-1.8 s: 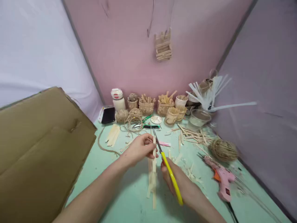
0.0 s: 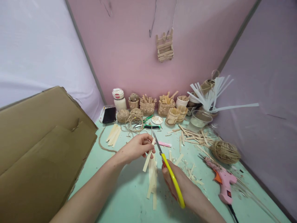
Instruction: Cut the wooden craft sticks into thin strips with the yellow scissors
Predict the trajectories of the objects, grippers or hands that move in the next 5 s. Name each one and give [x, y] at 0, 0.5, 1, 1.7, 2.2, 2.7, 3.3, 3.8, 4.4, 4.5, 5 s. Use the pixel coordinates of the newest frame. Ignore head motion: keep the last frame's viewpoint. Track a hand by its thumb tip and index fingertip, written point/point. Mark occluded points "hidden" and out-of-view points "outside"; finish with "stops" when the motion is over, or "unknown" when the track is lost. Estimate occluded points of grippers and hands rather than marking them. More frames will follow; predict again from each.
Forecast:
yellow-handled scissors: [166, 162] [166, 163] [164, 167] [163, 168] [163, 167] [165, 163] [178, 150] [176, 151] [179, 150] [183, 148] [191, 147]
flat wooden craft stick: [149, 155] [145, 145] [139, 144] [133, 144] [115, 132] [109, 134] hidden hidden hidden hidden hidden
left hand: [154, 148]/[154, 145] [151, 143]/[151, 147] [147, 145]/[142, 150] [139, 144]/[136, 148] [119, 128]/[120, 128] [112, 127]/[113, 124] [153, 166]/[147, 166] [158, 171]/[151, 171] [157, 168]/[152, 175] [160, 173]/[157, 179] [161, 169]/[160, 178]
right hand: [159, 164]/[164, 176] [159, 167]/[166, 178] [156, 173]/[165, 182] [157, 174]/[165, 183] [157, 172]/[166, 181] [159, 167]/[167, 176] [173, 155]/[170, 165] [170, 155]/[170, 166] [167, 154]/[172, 161] [167, 154]/[172, 159] [170, 152]/[177, 156]

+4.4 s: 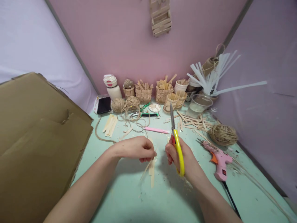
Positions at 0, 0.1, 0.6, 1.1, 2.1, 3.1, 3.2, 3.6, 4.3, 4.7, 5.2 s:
yellow-handled scissors: [176, 136] [180, 134] [189, 132] [185, 133] [162, 149] stops
flat wooden craft stick: [148, 167] [150, 167] [151, 163] [154, 160] [147, 145] [149, 147] [149, 148] [149, 148] [143, 147] [140, 145] [138, 142]
left hand: [154, 155]/[149, 162] [157, 159]/[154, 165] [159, 156]/[157, 164] [160, 151]/[158, 154] [153, 129]/[152, 131] [154, 132]/[151, 134] [154, 132]/[151, 134] [154, 132]/[151, 133] [152, 133]/[150, 134] stops
right hand: [164, 141]/[170, 147] [164, 141]/[170, 145] [168, 139]/[174, 142] [165, 140]/[172, 141] [161, 162]/[157, 163] [159, 158]/[159, 164] [156, 158]/[160, 164] [154, 157]/[160, 164] [156, 157]/[162, 167] [155, 157]/[162, 165] [155, 159]/[162, 164]

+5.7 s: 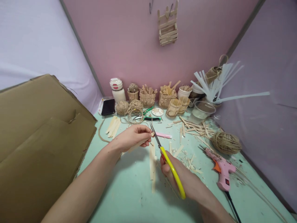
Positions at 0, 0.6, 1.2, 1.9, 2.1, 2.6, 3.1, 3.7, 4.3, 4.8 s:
yellow-handled scissors: [165, 155] [165, 155] [165, 155] [164, 159] [164, 160] [164, 161] [168, 152] [168, 151] [177, 144] [176, 145]
flat wooden craft stick: [141, 144] [140, 144] [139, 143] [138, 140] [137, 139] [136, 138] [132, 128] [105, 119] hidden hidden
left hand: [155, 135]/[153, 138] [155, 135]/[153, 138] [155, 135]/[151, 141] [149, 139]/[146, 143] [142, 140]/[141, 141] [137, 139]/[135, 140] [135, 128]/[132, 130] [110, 117]/[107, 119] [138, 133]/[134, 137] [155, 163]/[150, 148]
right hand: [158, 163]/[164, 169] [157, 163]/[164, 168] [159, 160]/[165, 170] [158, 164]/[167, 174] [159, 166]/[165, 174] [159, 168]/[166, 174] [162, 157]/[167, 167] [164, 152]/[167, 168] [171, 149]/[170, 158] [168, 149]/[171, 159]

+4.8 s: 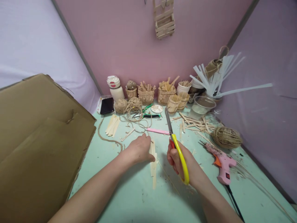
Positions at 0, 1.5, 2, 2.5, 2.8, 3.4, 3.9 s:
yellow-handled scissors: [175, 142] [176, 141] [183, 137] [180, 138] [171, 145] [166, 149] [166, 149]
flat wooden craft stick: hidden [162, 159] [168, 155] [159, 147] [153, 140] [152, 142] [153, 144]
flat wooden craft stick: hidden [158, 157] [153, 164] [153, 164] hidden hidden hidden
left hand: [155, 160]/[149, 145] [162, 146]/[160, 144] [164, 143]/[162, 142] [165, 137]/[160, 139] [158, 131]/[156, 130] [157, 135]/[156, 133] [158, 135]/[156, 134]
right hand: [168, 146]/[170, 156] [162, 150]/[169, 149] [166, 143]/[174, 145] [163, 144]/[171, 147] [162, 152]/[165, 156] [160, 157]/[163, 162] [159, 156]/[163, 162]

